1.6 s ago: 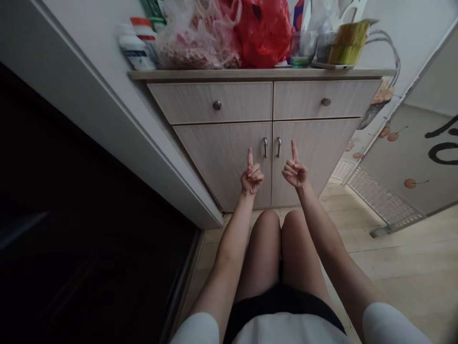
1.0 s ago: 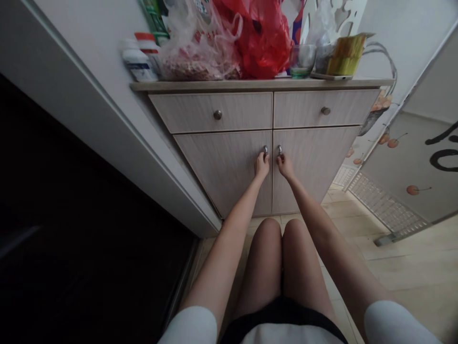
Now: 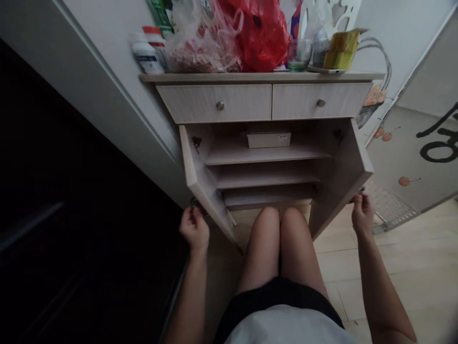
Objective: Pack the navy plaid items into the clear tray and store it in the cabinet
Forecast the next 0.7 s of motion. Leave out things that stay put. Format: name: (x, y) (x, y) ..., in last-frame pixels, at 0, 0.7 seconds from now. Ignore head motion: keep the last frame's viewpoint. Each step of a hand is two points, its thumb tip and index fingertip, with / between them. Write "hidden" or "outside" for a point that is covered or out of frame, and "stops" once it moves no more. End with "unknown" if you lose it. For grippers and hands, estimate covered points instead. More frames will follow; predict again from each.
light wood cabinet door: (209, 196) (168, 195)
light wood cabinet door: (341, 179) (368, 181)
left hand: (195, 206)/(194, 206) (126, 225)/(138, 217)
right hand: (357, 195)/(353, 196) (433, 199)/(411, 193)

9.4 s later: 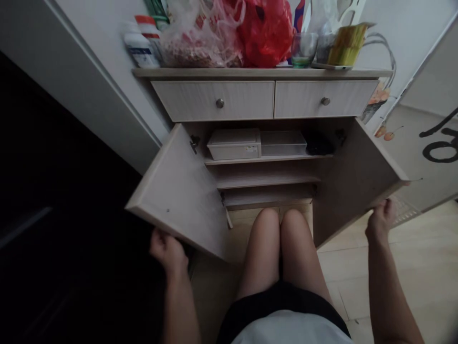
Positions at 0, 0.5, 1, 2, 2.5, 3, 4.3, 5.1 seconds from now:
light wood cabinet door: (185, 196) (224, 175) (231, 166) stops
light wood cabinet door: (354, 180) (318, 164) (310, 161) stops
left hand: (165, 225)/(166, 222) (246, 187)/(247, 189) (267, 162)/(267, 166) (268, 151)/(267, 154) (266, 155)/(264, 155) (255, 155)/(255, 178) (255, 150)/(260, 168) (266, 155)/(267, 155)
right hand: (383, 198)/(375, 198) (302, 170)/(301, 172) (283, 154)/(283, 157) (277, 145)/(277, 149) (278, 145)/(281, 149) (295, 149)/(295, 170) unknown

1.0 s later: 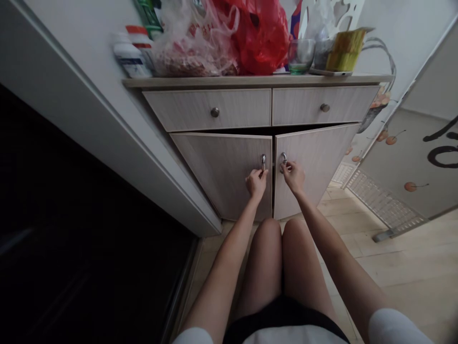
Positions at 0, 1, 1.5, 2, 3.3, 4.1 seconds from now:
left hand: (266, 171)/(266, 175) (268, 159)/(266, 162) (266, 164)/(264, 164) (253, 166)/(253, 190) (253, 159)/(259, 178) (265, 163)/(266, 164)
right hand: (283, 163)/(282, 166) (276, 153)/(276, 156) (278, 154)/(280, 157) (295, 160)/(296, 182) unknown

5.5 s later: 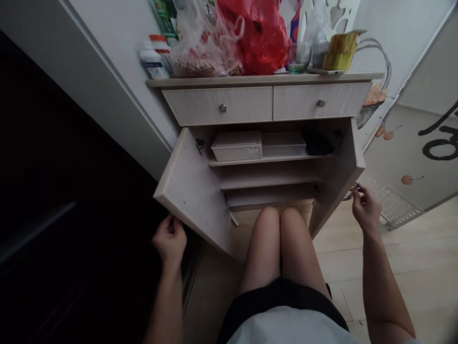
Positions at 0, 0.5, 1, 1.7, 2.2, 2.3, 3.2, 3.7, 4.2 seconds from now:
light wood cabinet door: hidden (179, 196) (164, 191) stops
light wood cabinet door: (339, 177) (358, 175) (375, 173) stops
clear plastic tray: (283, 144) (283, 144) (283, 144) (284, 143) (289, 140) (291, 138) (280, 196) (280, 197) hidden

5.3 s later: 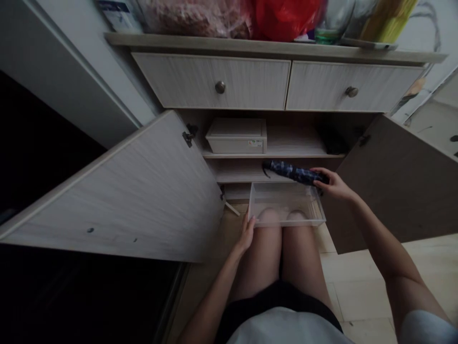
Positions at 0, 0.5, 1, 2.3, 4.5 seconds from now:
navy plaid folded umbrella: (295, 173) (282, 193) stops
navy plaid folded umbrella: hidden hidden hidden (304, 157) (284, 200)
right hand: (313, 181)/(309, 171) (302, 198)/(295, 190) (303, 182)/(300, 176) (319, 168)/(320, 161) (326, 146)/(339, 142)

